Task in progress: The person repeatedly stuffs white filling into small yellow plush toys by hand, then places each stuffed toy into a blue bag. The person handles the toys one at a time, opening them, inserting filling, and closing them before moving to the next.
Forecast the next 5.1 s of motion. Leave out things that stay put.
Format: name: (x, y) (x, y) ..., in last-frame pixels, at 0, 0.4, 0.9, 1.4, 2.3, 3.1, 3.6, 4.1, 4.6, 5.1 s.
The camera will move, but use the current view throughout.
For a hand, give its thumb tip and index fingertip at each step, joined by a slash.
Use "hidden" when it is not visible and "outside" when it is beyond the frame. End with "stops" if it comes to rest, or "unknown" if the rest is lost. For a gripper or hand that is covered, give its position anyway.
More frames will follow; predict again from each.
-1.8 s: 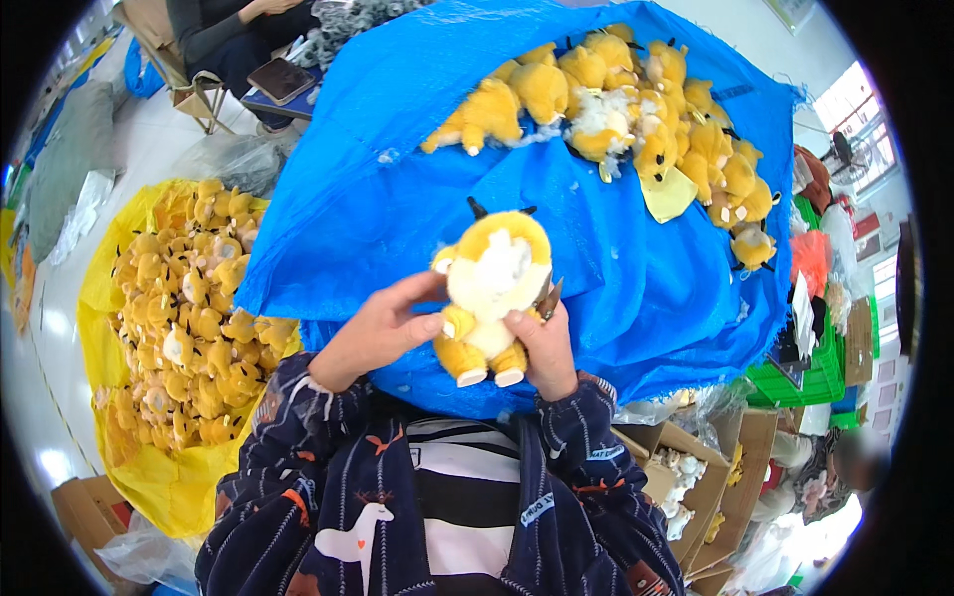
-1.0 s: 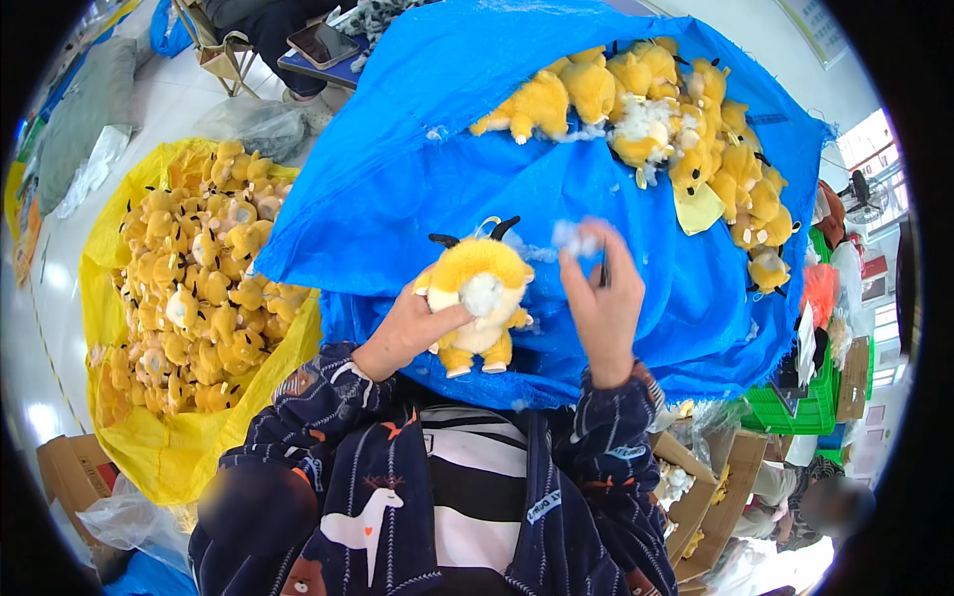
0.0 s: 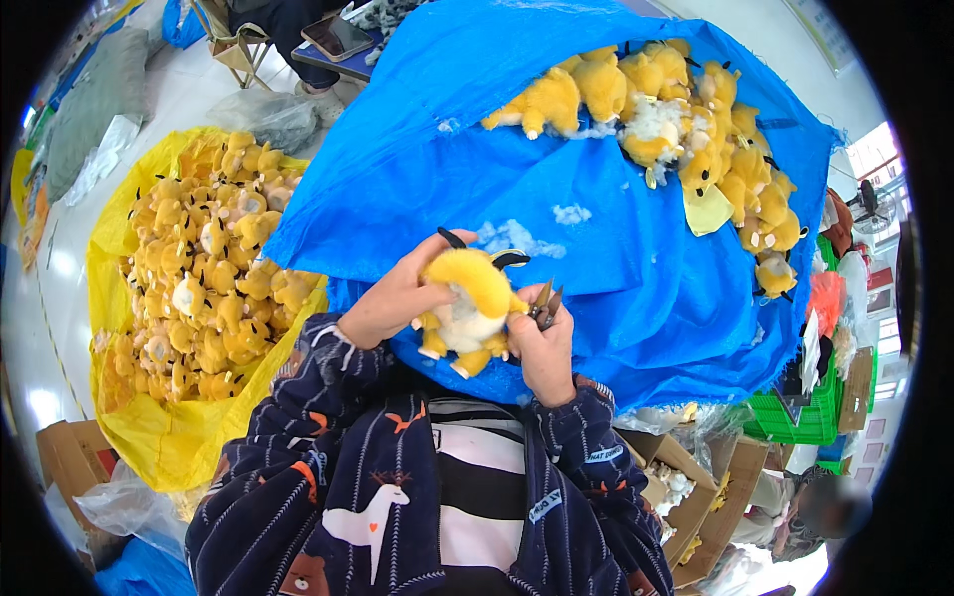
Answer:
yellow plush toy: (468, 308) (465, 302) (509, 319) (471, 301) (504, 308) (467, 242) (469, 249) (483, 256) (475, 314) (161, 169)
small thread snips: (544, 305) (531, 310) (579, 292) (537, 307) (574, 280) (511, 350) (530, 333) (497, 338) (530, 329) (605, 150)
left hand: (467, 297)/(474, 244) (464, 274)/(466, 249) (473, 284)/(480, 289) (436, 238)/(449, 246) (482, 334)/(498, 283) (482, 269)/(478, 236) (482, 275)/(468, 237) (489, 293)/(477, 254) (492, 328)/(492, 284) (231, 227)/(278, 185)
right hand: (506, 315)/(508, 306) (496, 326)/(502, 316) (559, 303)/(552, 298) (513, 312)/(509, 309) (557, 286)/(543, 282) (500, 341)/(504, 307) (492, 330)/(516, 311) (475, 336)/(495, 332) (500, 322)/(517, 292) (568, 137)/(563, 147)

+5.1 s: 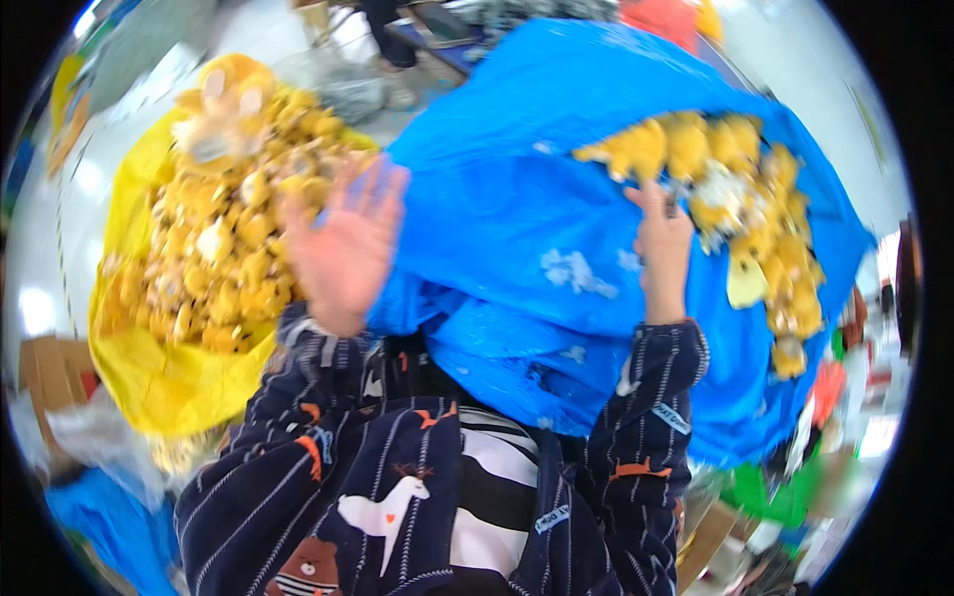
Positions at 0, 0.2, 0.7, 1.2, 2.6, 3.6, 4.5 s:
yellow plush toy: (227, 112) (226, 193) hidden hidden hidden hidden hidden
yellow plush toy: (629, 150) (619, 145) (670, 188) (570, 297) (551, 327) (545, 304) (529, 282)
small thread snips: (671, 204) (681, 217) (707, 254) (605, 345) (655, 234) (614, 338) (577, 354)
left hand: (295, 192)/(354, 161) (469, 258)/(488, 256) (529, 291)/(546, 298) (554, 312)/(566, 291) (535, 352)/(539, 306) (528, 323)/(543, 289) (523, 320)/(535, 275)
right hand: (642, 184)/(632, 191) (626, 154)/(617, 164) (672, 231)/(676, 233) (584, 331)/(593, 314) (639, 232)/(655, 214) (592, 324)/(588, 313) (545, 341)/(565, 332)

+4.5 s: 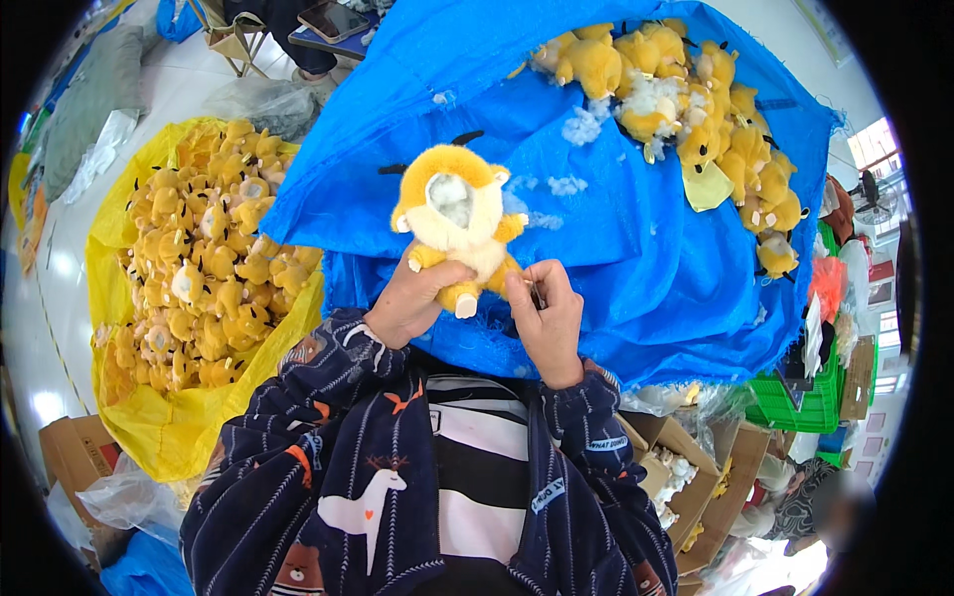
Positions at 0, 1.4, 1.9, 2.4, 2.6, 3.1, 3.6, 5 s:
yellow plush toy: (456, 228) (448, 218) (443, 216) (439, 229) (446, 231) (441, 217) (435, 215) hidden
small thread snips: (537, 295) (550, 279) (542, 296) (534, 293) (511, 272) (517, 301) (457, 305) hidden
left hand: (469, 271)/(474, 225) (453, 252)/(466, 231) (443, 234)/(457, 228) (409, 214)/(449, 209) (415, 216)/(457, 213) (446, 233)/(450, 212) (457, 253)/(426, 209) (401, 222)/(410, 218)
right hand: (500, 288)/(519, 275) (513, 279)/(516, 273) (500, 281)/(510, 275) (505, 287)/(526, 244) (491, 278)/(517, 233) (471, 295)/(496, 262) (451, 318)/(466, 278) (651, 116)/(651, 132)

